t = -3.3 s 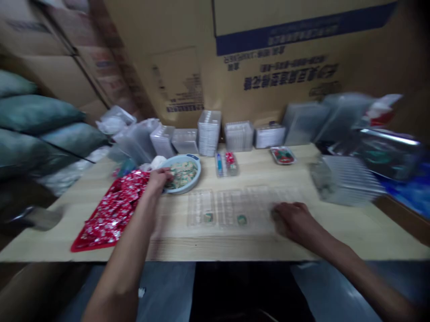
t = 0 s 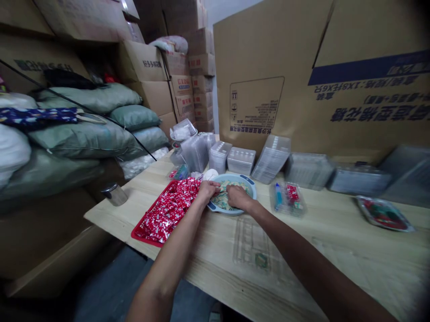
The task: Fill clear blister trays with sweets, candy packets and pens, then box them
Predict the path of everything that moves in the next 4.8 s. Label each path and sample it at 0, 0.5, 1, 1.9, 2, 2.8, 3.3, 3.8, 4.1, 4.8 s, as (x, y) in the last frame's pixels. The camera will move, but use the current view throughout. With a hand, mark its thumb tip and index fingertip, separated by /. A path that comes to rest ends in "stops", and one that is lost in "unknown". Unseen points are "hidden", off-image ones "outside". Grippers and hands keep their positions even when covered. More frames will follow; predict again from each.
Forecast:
green wrapped sweet: hidden (226, 186) (260, 191) outside outside hidden hidden hidden outside outside
green wrapped sweet: hidden (231, 189) (264, 194) hidden hidden hidden hidden hidden hidden hidden
red candy packet: hidden hidden hidden hidden hidden hidden hidden hidden (250, 203) (305, 247)
red candy packet: hidden hidden hidden hidden hidden hidden hidden hidden (236, 224) (256, 228)
left hand: (221, 190)/(220, 186) (230, 186)/(227, 183) (264, 190)/(259, 186) outside outside outside (192, 204)/(192, 185) (175, 186)/(178, 181) (241, 204)/(246, 201) (263, 205)/(265, 201)
right hand: (230, 198)/(227, 192) (231, 188)/(230, 189) (261, 194)/(263, 195) outside outside unknown

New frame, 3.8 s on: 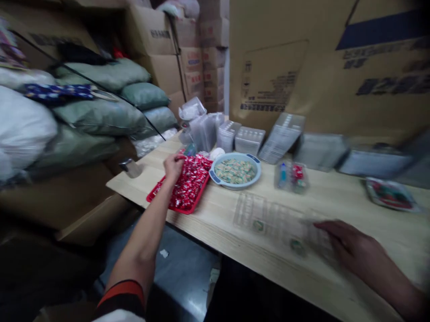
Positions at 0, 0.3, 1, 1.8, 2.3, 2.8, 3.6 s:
red candy packet: hidden (253, 178) (302, 219) (298, 220) stops
red candy packet: hidden (239, 198) (259, 203) (259, 202) (260, 202) stops
red candy packet: hidden hidden (262, 181) (362, 215) (342, 230) (342, 225) hidden
red candy packet: hidden hidden (249, 216) (248, 217) (249, 218) (251, 217) (359, 222)
left hand: (184, 161)/(187, 157) (244, 178)/(250, 176) (266, 181)/(269, 178) (258, 200)/(262, 201) (259, 194)/(261, 191) (244, 222)/(261, 216) (369, 226)/(379, 221)

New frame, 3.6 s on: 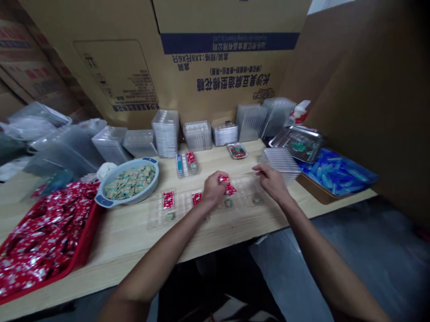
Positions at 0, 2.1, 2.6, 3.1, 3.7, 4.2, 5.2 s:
red candy packet: (224, 182) (250, 187) stops
blue pen-shaped candy tube: hidden hidden hidden hidden (253, 174) (250, 174) (231, 194)
blue pen-shaped candy tube: hidden hidden hidden hidden (236, 176) (209, 196) (209, 193)
right hand: (259, 178)/(249, 172) (321, 171)/(326, 167) (322, 156)/(327, 157) (314, 154)/(313, 146) (243, 192)/(237, 190) (249, 181)/(250, 186) (215, 200)/(212, 197)

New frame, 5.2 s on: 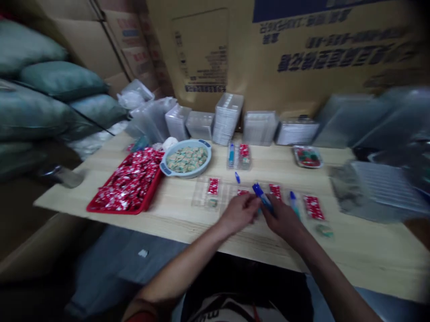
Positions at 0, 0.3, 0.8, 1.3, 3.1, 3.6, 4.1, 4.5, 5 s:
blue pen-shaped candy tube: (256, 191) (257, 190) (257, 190) (257, 190) hidden (261, 185) (279, 181) (270, 186) (259, 194)
blue pen-shaped candy tube: (261, 195) (216, 194) (197, 186) (203, 189) stops
blue pen-shaped candy tube: (265, 199) (227, 195) (229, 193) (214, 199) (235, 210) stops
blue pen cap: (237, 177) (237, 177) (237, 177) (237, 177) (237, 177) (237, 177) (244, 180) (251, 183) (251, 190)
left hand: (259, 198)/(260, 205) (217, 185)/(216, 192) (197, 187)/(199, 185) (199, 198)/(209, 188) (261, 213)/(262, 213) (259, 204)/(260, 205) unknown
right hand: (263, 203)/(259, 197) (237, 203)/(234, 199) (234, 200)/(230, 187) (246, 205)/(240, 199) unknown

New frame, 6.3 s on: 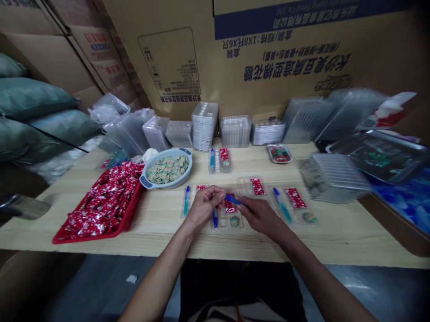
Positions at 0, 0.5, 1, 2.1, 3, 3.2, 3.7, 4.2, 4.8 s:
clear blister tray: (228, 214) (228, 214) (225, 204) (222, 196) (222, 196) (222, 196) (226, 203) (229, 200) (197, 200)
clear blister tray: (253, 190) (253, 190) (253, 190) (253, 190) (253, 190) (245, 197) (218, 201) (215, 200) (180, 204)
clear blister tray: (294, 205) (294, 205) (294, 205) (290, 200) (250, 192) (251, 191) (227, 195) (225, 195) (193, 196)
red candy packet: (296, 198) (296, 198) (296, 198) (291, 192) (254, 185) (256, 183) (232, 186) (230, 189) (199, 189)
blue pen-shaped candy tube: (282, 204) (282, 204) (282, 204) (281, 203) (243, 193) (245, 192) (220, 197) (216, 195) (181, 194)
blue pen-shaped candy tube: (232, 199) (248, 186) (244, 190) (244, 190) hidden hidden hidden hidden hidden
blue pen cap: (228, 197) (245, 183) (242, 182) (242, 182) hidden hidden hidden hidden hidden
left hand: (229, 193)/(226, 197) (219, 208)/(218, 194) (226, 231)/(230, 209) (256, 230)/(259, 212) (213, 224)/(218, 212) (225, 223)/(229, 211) (212, 209)/(210, 197) (225, 200)/(214, 192) (188, 203)/(183, 189)
right hand: (236, 207)/(235, 210) (255, 201)/(248, 185) (253, 201)/(247, 187) (282, 212)/(288, 193) (242, 205)/(249, 184) (246, 203)/(251, 182) (224, 211)/(228, 185) (236, 195)/(235, 188) (203, 200)/(200, 192)

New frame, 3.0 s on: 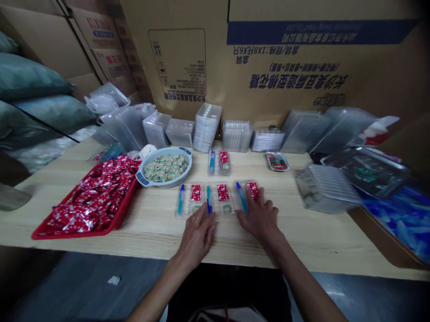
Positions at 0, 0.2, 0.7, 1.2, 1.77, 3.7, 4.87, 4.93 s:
clear blister tray: (220, 199) (220, 199) (224, 206) (226, 203) (194, 201) hidden hidden hidden
clear blister tray: (248, 201) (248, 201) (226, 203) (222, 201) (189, 201) hidden hidden hidden
clear blister tray: (249, 197) (249, 196) (226, 198) (223, 198) (191, 197) (217, 155) (211, 154) (211, 153)
stack of filled blister trays: (219, 162) (219, 162) (219, 162) (219, 162) (219, 162) (219, 162) (211, 166) (211, 164)
red candy packet: (253, 190) (254, 189) (230, 190) (228, 192) (197, 190) (220, 149) (216, 151) (216, 150)
blue pen-shaped candy tube: (242, 197) (243, 196) (220, 199) (215, 198) (179, 194) (208, 152) hidden hidden
left hand: (211, 226)/(215, 215) (221, 226)/(226, 214) (210, 211)/(207, 199) (224, 203)/(212, 194) (186, 204)/(181, 188) unknown
right hand: (239, 209)/(248, 189) (244, 207)/(249, 186) (221, 214)/(227, 188) (235, 199)/(233, 191) (202, 201)/(199, 193) (223, 153)/(221, 159) (223, 170)/(215, 159) (226, 169)/(219, 156)

